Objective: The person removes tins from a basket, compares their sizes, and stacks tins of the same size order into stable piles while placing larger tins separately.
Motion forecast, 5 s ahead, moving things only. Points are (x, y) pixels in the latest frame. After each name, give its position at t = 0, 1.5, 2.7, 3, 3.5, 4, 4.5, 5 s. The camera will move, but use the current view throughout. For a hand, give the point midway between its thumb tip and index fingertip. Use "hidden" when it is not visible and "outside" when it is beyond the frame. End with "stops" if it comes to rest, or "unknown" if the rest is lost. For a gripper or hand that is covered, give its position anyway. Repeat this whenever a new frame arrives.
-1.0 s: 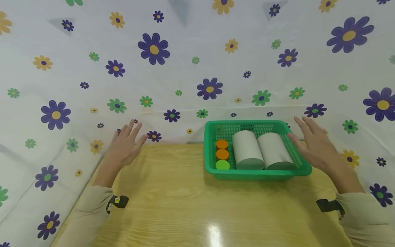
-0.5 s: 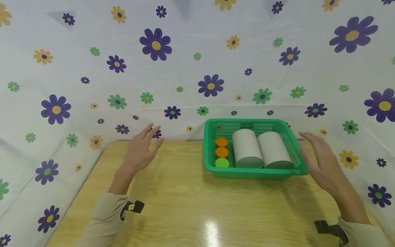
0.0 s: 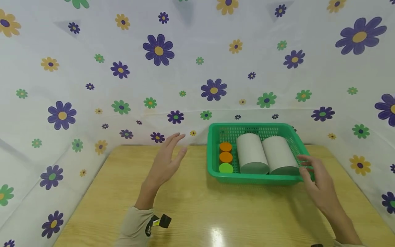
small green tin: (226, 169) (226, 169) (227, 169) (228, 168) (229, 166) (227, 161) (221, 158) (204, 148)
left hand: (187, 141) (232, 164) (226, 165) (227, 165) (232, 165) (231, 161) (225, 155) (208, 145)
right hand: (297, 160) (271, 177) stops

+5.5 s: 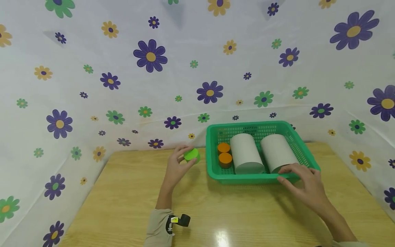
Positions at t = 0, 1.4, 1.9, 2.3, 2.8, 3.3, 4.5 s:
small green tin: (192, 156) (190, 160) (189, 164) stops
left hand: (197, 152) (193, 157) (194, 161) (194, 162) (194, 162) (196, 151) (232, 159)

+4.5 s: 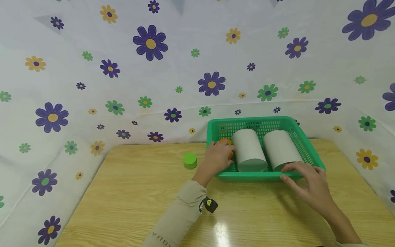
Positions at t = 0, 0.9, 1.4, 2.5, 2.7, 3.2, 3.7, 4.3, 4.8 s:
small orange tin: (230, 155) (231, 159) (231, 159) (226, 156) (225, 155) (214, 155) (204, 151) (193, 147) (189, 147)
left hand: (234, 155) (232, 157) (233, 156) (231, 153) (229, 154) (218, 152) (207, 147) (198, 143) (193, 143)

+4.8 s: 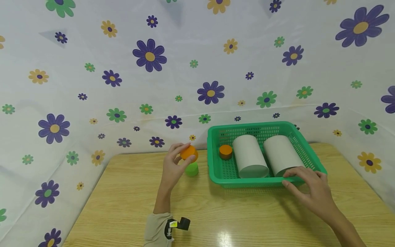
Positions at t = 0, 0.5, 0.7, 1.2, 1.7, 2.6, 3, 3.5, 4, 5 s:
small orange tin: (189, 154) (188, 156) (188, 157) (189, 160) stops
left hand: (193, 149) (193, 151) (193, 153) (194, 156) (194, 158) (193, 154) (196, 153) (210, 155) (225, 159) (234, 148)

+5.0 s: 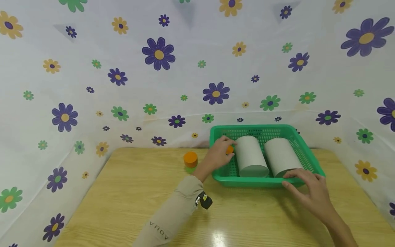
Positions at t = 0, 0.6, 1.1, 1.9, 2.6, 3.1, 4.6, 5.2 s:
small orange tin: (230, 150) (230, 150) hidden hidden (236, 152) (238, 152) (208, 156) (197, 158)
left hand: (236, 148) (236, 147) (234, 151) (234, 151) (235, 148) (237, 150) (208, 154) (198, 153)

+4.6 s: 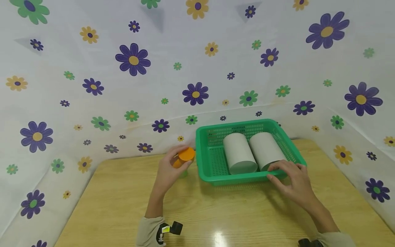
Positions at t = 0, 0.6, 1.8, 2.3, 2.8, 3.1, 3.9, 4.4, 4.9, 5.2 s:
small orange tin: (187, 155) (178, 158) stops
left hand: (191, 154) (182, 154) (180, 155) (179, 153) (181, 150) (190, 152) (221, 150) (226, 138) (232, 133) (232, 134)

